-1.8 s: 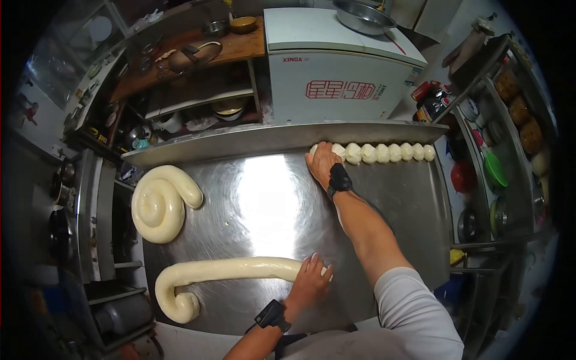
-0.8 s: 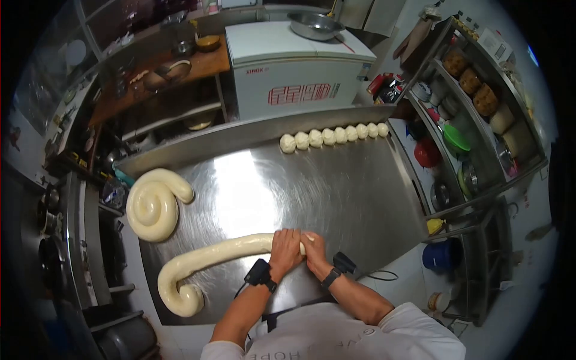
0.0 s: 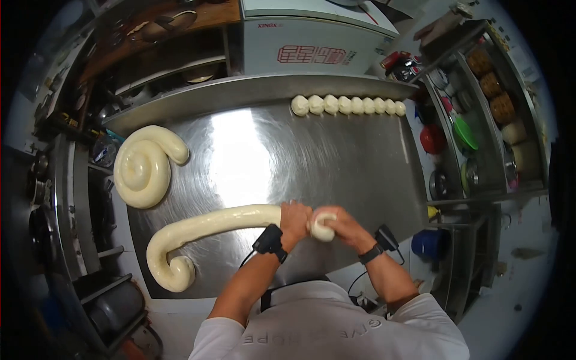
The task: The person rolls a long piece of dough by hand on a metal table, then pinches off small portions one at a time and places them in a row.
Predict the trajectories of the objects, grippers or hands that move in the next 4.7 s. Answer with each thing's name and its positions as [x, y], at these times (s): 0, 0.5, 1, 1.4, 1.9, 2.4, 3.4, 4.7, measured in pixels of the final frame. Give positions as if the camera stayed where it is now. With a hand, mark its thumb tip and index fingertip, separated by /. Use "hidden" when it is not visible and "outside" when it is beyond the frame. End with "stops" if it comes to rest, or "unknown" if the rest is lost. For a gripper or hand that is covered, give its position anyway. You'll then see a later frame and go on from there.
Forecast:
long dough log: [203, 225] [201, 223] [195, 228] [191, 230] [191, 229] [192, 228] [183, 231] [185, 230]
small dough portion: [322, 228] [280, 104] [284, 107] stops
small dough portion: hidden hidden hidden hidden [301, 224] [302, 185] [267, 109] [267, 109]
left hand: [310, 225]/[304, 217] [312, 228]/[311, 208] [294, 235]/[297, 214] [296, 234]/[297, 210] [292, 227]/[289, 222] [298, 228]/[292, 221] [278, 233]/[283, 214] [283, 224]/[276, 222]
right hand: [318, 223]/[312, 220] [270, 109]/[285, 101] [300, 217]/[298, 211] [289, 216]/[284, 217] [293, 220]/[293, 217] [295, 195]/[293, 179] [287, 218]/[284, 212] [286, 220]/[284, 218]

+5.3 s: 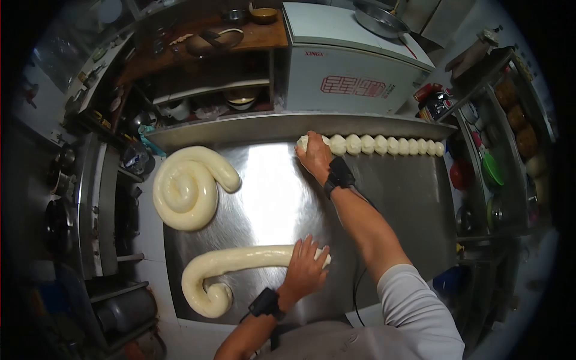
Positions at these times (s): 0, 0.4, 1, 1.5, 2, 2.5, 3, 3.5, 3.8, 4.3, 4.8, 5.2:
long dough log: [223, 260] [220, 261] [219, 266] [219, 263] [218, 262] [211, 263] [211, 264] [212, 265] [210, 265] [210, 263] [206, 264] [202, 266]
small dough portion: hidden hidden hidden hidden [324, 264] [292, 154] [288, 147] stops
small dough portion: hidden hidden hidden hidden hidden hidden hidden hidden hidden [311, 255] [299, 240] [267, 147]
left hand: [325, 272]/[327, 249] [315, 271]/[318, 245] [315, 275]/[316, 244] [312, 264]/[310, 258] [320, 265]/[310, 260] [314, 272]/[315, 250] [301, 272]/[304, 246] [300, 273]/[300, 241] [301, 267]/[298, 253] [299, 264]/[295, 261] [305, 266]/[299, 260] [303, 278]/[300, 251]
right hand: [297, 148]/[309, 134] [310, 180]/[326, 162] [311, 248]/[306, 252] [312, 253]/[311, 252] [321, 260]/[320, 258] [288, 159]/[297, 144] [304, 196]/[313, 186] [297, 249]/[290, 252] [296, 251]/[295, 251] [303, 252]/[304, 251] [297, 242]/[292, 232] [260, 153]/[272, 142]

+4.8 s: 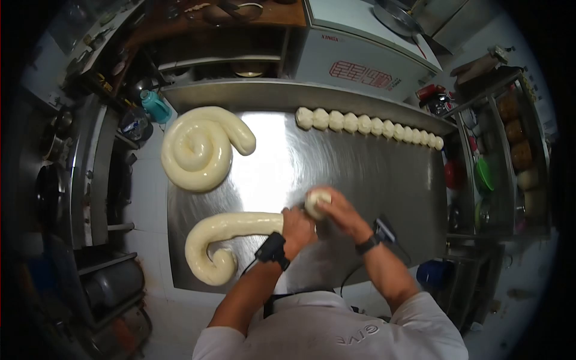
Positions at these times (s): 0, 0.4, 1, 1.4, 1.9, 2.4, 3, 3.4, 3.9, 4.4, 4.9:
long dough log: [212, 228] [209, 229] [213, 228] [212, 230] [209, 229] [207, 230] [202, 233] stops
small dough portion: [316, 203] [284, 115] [288, 117] stops
small dough portion: hidden hidden hidden hidden [307, 222] [313, 214] [267, 118] stops
left hand: [313, 233]/[307, 227] [311, 245]/[311, 217] [302, 240]/[302, 218] [302, 239]/[300, 205] [300, 229]/[293, 226] [302, 230]/[298, 224] [291, 241]/[291, 213] [287, 236]/[286, 221] [286, 235]/[283, 209] [285, 229]/[280, 226] [294, 228]/[287, 222]
right hand: [315, 204]/[309, 195] [277, 120]/[289, 111] [304, 222]/[297, 220] [292, 218]/[288, 221] [300, 221]/[300, 218] [313, 213]/[305, 202] [263, 128]/[275, 109] [294, 222]/[292, 216] [279, 215]/[278, 216] [286, 220]/[285, 218] [291, 223]/[287, 216]

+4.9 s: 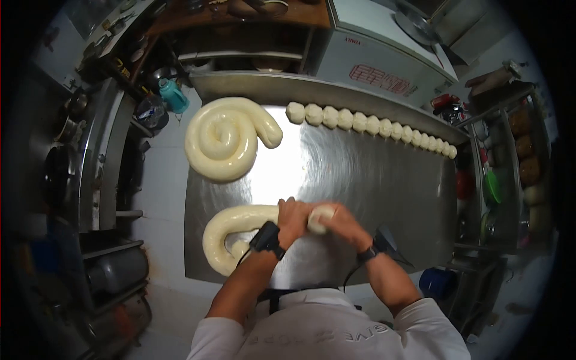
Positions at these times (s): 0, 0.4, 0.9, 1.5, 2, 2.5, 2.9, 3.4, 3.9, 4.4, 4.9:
long dough log: [221, 222] [221, 226] [216, 226] [234, 221] [387, 250] [387, 246] [383, 249] [371, 268] [368, 265] [365, 255] [359, 258]
small dough portion: [320, 219] [277, 107] [279, 112] stops
left hand: [314, 223]/[308, 217] [309, 225]/[306, 218] [289, 232]/[283, 211] [223, 241]/[216, 227] [358, 263]/[372, 239] [329, 260]/[327, 245] [324, 255]/[327, 231] [349, 291]/[353, 271] [337, 290]/[339, 267] [322, 283]/[321, 263] [312, 286]/[310, 266]
right hand: [314, 218]/[310, 210] [273, 108]/[280, 97] [298, 152]/[303, 146] [273, 230]/[276, 213] [419, 259]/[429, 241] [402, 262]/[412, 247] [392, 252]/[400, 236] [353, 285]/[357, 266] [354, 281]/[357, 262] [321, 282]/[329, 263] [310, 291]/[312, 273]

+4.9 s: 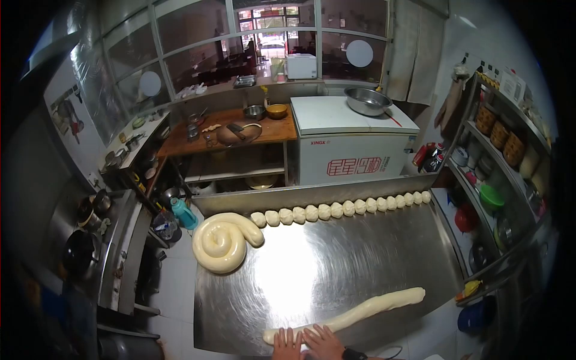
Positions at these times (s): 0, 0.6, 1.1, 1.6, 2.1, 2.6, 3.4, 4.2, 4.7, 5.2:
long dough log: [347, 319] [342, 317] [352, 314] [350, 304] [363, 304] [362, 298] [368, 288] [377, 291] [372, 308] [369, 320]
left hand: [308, 351]/[301, 333] [290, 341]/[280, 322] [281, 345]/[275, 327] [366, 317]/[363, 299] [389, 317]/[383, 299] [406, 309]/[402, 291] [420, 267]/[406, 256] [410, 282]/[400, 271] [415, 305]/[406, 288] [388, 332]/[381, 314]
right hand: [305, 354]/[304, 338] [284, 342]/[285, 322] [279, 345]/[280, 324] [385, 306]/[391, 291] [401, 313]/[400, 295] [407, 304]/[407, 289] [413, 268]/[413, 254] [420, 282]/[419, 262] [411, 302]/[408, 286] [417, 315]/[412, 302]

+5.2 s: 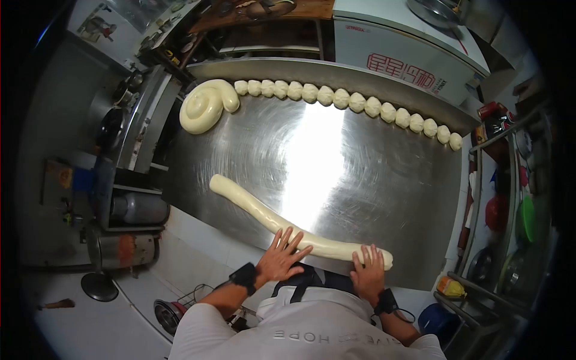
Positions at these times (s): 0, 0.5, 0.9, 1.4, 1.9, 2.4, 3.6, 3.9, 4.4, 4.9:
long dough log: [295, 237] [278, 207] [285, 195] [285, 195] [279, 202] [294, 173] [308, 200] [306, 179] [292, 204] [287, 174]
left hand: [306, 265]/[311, 239] [261, 214]/[262, 189] [253, 165]/[251, 142] [242, 159]/[238, 136] [229, 183]/[229, 163] [268, 146]/[270, 133] [343, 248]/[346, 219] [349, 165]/[343, 144] [255, 219]/[253, 191] [255, 140]/[252, 122]
right hand: [350, 274]/[354, 253] [292, 223]/[301, 201] [278, 181]/[289, 163] [279, 177]/[289, 159] [271, 192]/[281, 175] [274, 154]/[290, 140] [343, 249]/[353, 227] [377, 175]/[387, 159] [319, 239]/[324, 214] [317, 168]/[328, 149]

